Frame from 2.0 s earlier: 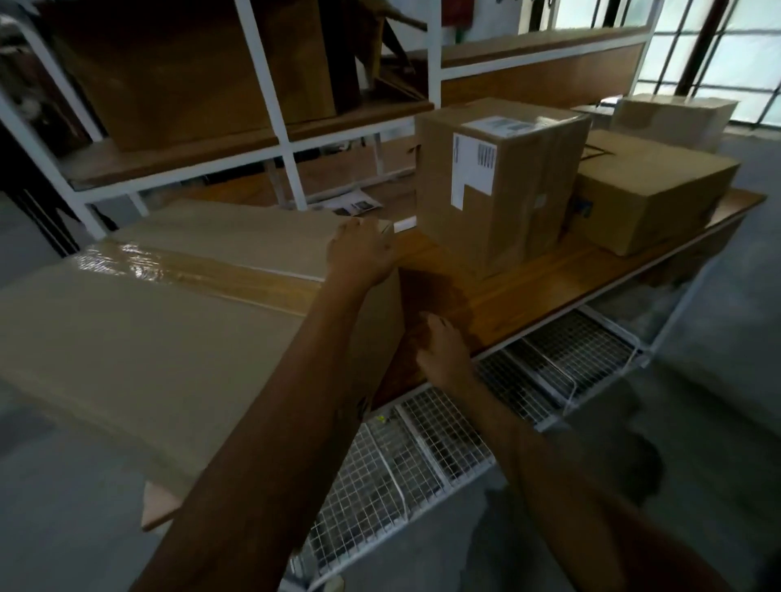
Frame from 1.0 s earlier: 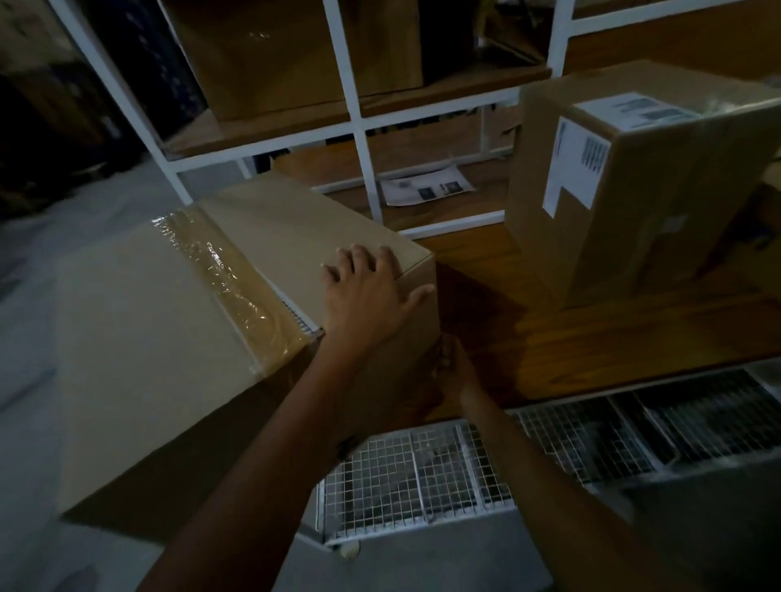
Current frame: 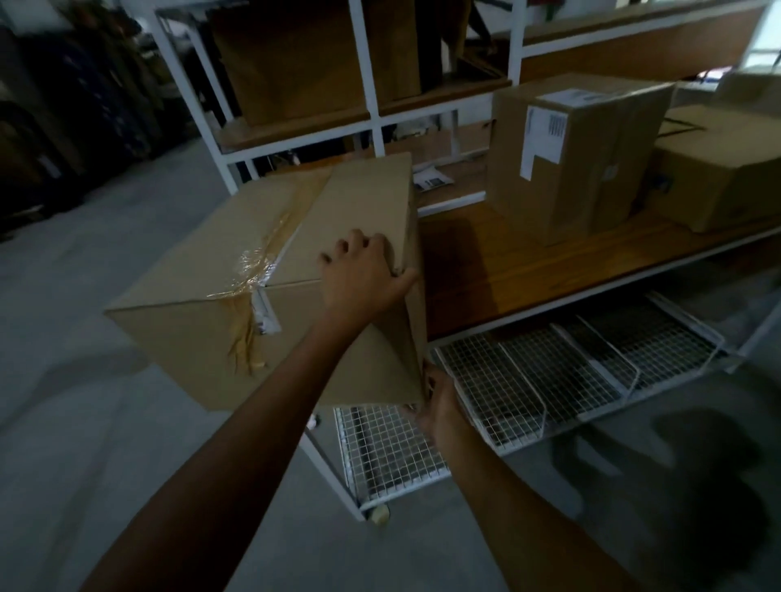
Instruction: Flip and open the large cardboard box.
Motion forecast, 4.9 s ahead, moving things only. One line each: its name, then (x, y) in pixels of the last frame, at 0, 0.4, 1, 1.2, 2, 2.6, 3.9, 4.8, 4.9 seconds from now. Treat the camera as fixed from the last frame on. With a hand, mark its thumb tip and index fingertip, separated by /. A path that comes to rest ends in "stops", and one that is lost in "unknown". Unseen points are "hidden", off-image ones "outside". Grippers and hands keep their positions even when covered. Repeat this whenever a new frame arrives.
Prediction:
large taped cardboard box: (287, 287) (317, 266) (386, 245) (383, 244) (402, 262) (401, 263) (406, 272) stops
left hand: (411, 269)/(375, 248) (311, 103)/(311, 131) (227, 169)/(256, 173) (235, 236)/(265, 225) (279, 302)/(286, 287) (370, 262)/(363, 250) (264, 267)/(281, 290) (301, 210)/(296, 204) (310, 214)/(303, 205)
right hand: (423, 365)/(408, 364) (438, 255)/(425, 256) (404, 84)/(431, 55) (332, 97)/(366, 48) (310, 319)/(320, 258) (403, 249)/(404, 233) (403, 244)/(410, 237) (462, 197)/(470, 203) (463, 194)/(473, 200)

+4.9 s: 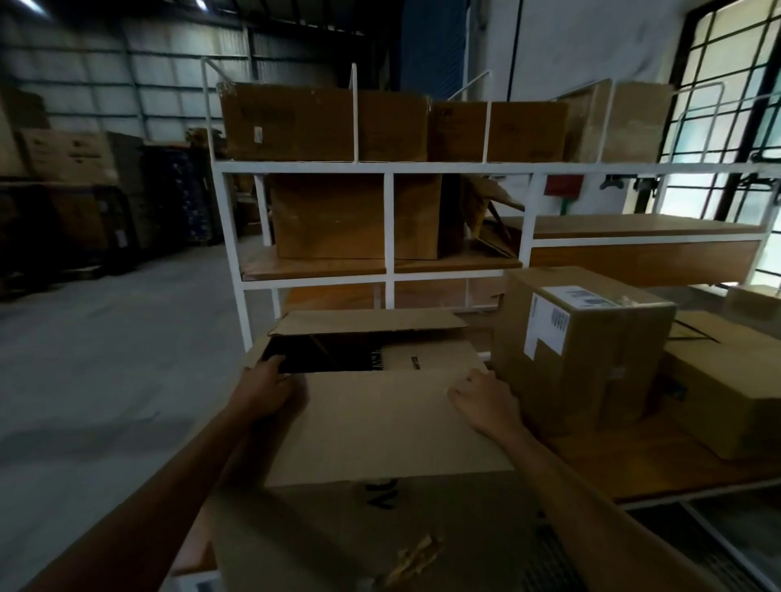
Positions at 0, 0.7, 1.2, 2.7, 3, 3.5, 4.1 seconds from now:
large taped cardboard box: (378, 458) (368, 569) (367, 544) (355, 346) (353, 365) (345, 397) (294, 382)
left hand: (288, 373)/(286, 360) (87, 297)/(166, 339) (246, 477)/(252, 475) (293, 322)/(298, 313) (278, 342)/(281, 331) (272, 342)/(271, 340) (232, 316)/(226, 317)
right hand: (449, 386)/(459, 393) (653, 377)/(591, 384) (499, 482)/(493, 491) (374, 301)/(384, 268) (361, 329)/(371, 302) (349, 344)/(358, 325) (300, 326)/(311, 312)

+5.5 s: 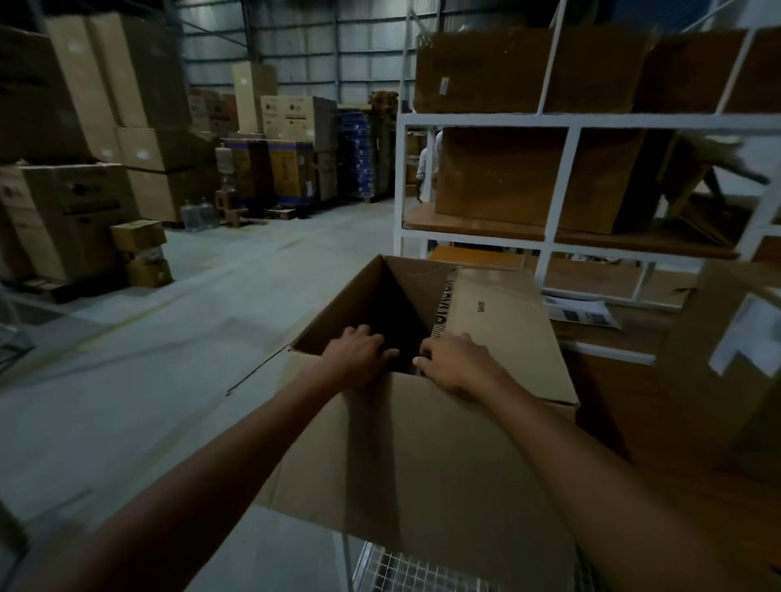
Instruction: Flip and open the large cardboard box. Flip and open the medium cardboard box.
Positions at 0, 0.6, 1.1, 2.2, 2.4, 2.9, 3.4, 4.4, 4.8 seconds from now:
large taped cardboard box: (427, 397) (433, 376) (433, 382) (411, 361) (410, 370) (441, 353) stops
medium cardboard box with white shipping labels: (726, 360) (726, 360) (726, 360) (726, 360) (726, 360) (726, 360) (726, 360) (726, 360) (741, 385)
left hand: (393, 348)/(381, 346) (492, 388)/(466, 389) (531, 413)/(524, 396) (480, 385)/(459, 357) (513, 409)/(507, 364) outside outside outside outside
right hand: (414, 357)/(423, 355) (563, 298)/(572, 269) (561, 385)/(571, 401) (508, 402)/(534, 367) (527, 437)/(583, 399) outside outside outside outside

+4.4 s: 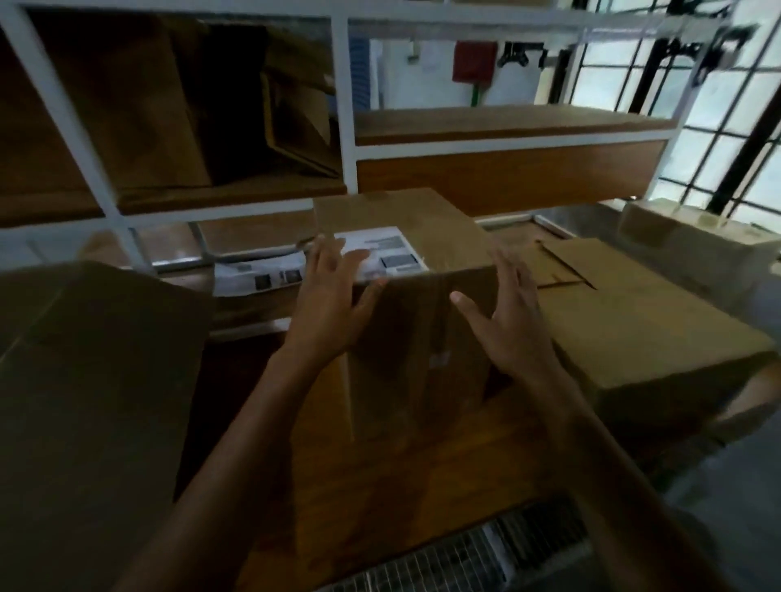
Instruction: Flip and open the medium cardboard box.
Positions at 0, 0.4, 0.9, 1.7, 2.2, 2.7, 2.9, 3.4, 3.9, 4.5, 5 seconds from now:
medium cardboard box with white shipping labels: (409, 305) (414, 301) (419, 305) (479, 384) (453, 434) (465, 424) (457, 432) (457, 447) (452, 437) (421, 343) (414, 359)
left hand: (382, 281)/(367, 249) (375, 216)/(363, 225) (378, 216)/(340, 226) (320, 379)/(374, 374) (322, 427)/(351, 418) (368, 326)/(364, 311) (475, 317)/(454, 277) (449, 291)/(426, 288) (330, 342)/(316, 336) (331, 251)/(327, 235) (343, 240)/(333, 266)
right hand: (455, 289)/(494, 243) (429, 213)/(451, 196) (436, 218)/(450, 214) (539, 408)/(632, 328) (544, 420)/(548, 382) (503, 312)/(523, 327) (465, 338)/(474, 328) (472, 348)/(477, 333) (470, 334)/(474, 337) (419, 250)/(412, 212) (401, 238)/(405, 255)

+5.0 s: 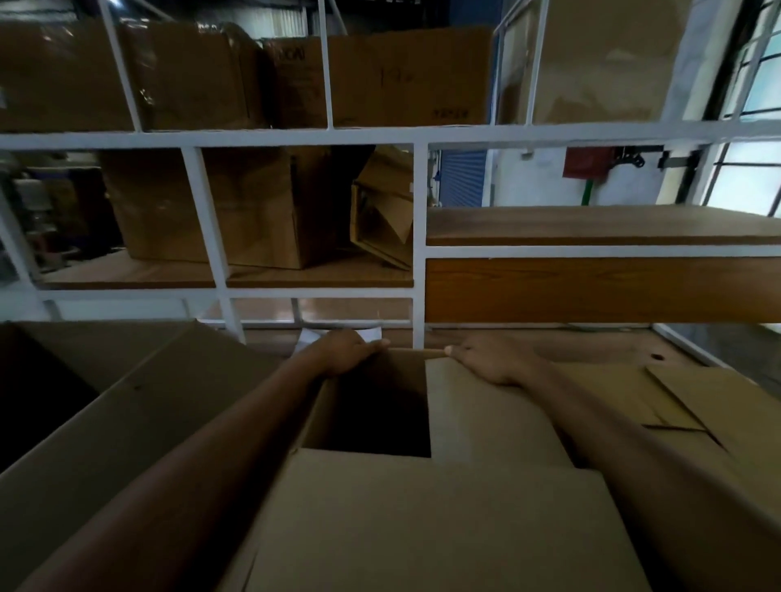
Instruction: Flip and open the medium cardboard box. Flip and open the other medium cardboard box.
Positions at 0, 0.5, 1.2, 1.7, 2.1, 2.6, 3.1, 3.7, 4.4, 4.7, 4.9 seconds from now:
medium cardboard box with white shipping labels: (439, 488) (443, 531) outside outside (426, 587) (394, 573) (367, 485) (377, 473) stops
left hand: (386, 338)/(375, 362) (346, 397)/(347, 394) outside/(302, 591) outside/(298, 591) outside/(291, 573) outside/(225, 538) (260, 514)/(239, 436) outside/(392, 506) outside outside outside
right hand: (445, 345)/(451, 362) (487, 393)/(487, 401) unknown

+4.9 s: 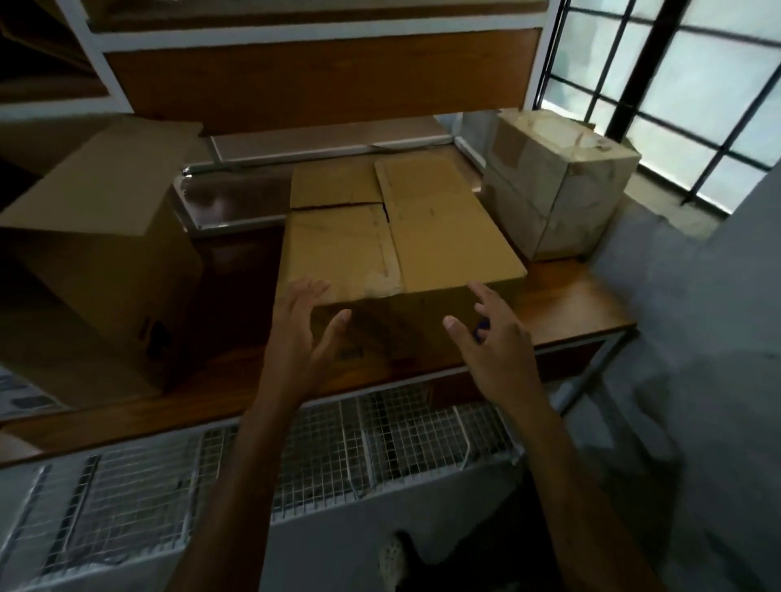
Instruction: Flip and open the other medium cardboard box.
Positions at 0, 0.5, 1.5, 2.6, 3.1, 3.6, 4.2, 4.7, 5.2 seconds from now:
flat medium cardboard box with blue logo: (393, 256) (398, 252) (435, 263) (489, 204) (476, 202) (431, 235) (416, 248) (406, 253) (433, 254)
left hand: (345, 311)/(326, 281) (342, 247)/(313, 244) (503, 278)/(453, 256) (432, 184)/(457, 187) (398, 203)/(436, 200) (320, 254)/(322, 267) (348, 239)/(333, 236) (372, 231)/(351, 229) (366, 140)/(351, 160)
right hand: (450, 314)/(470, 277) (465, 243)/(493, 231) (541, 321)/(535, 323) (553, 100)/(547, 121) (491, 157)/(496, 89) (449, 261)/(409, 214) (399, 258)/(391, 241) (415, 226)/(431, 222) (441, 168)/(463, 156)

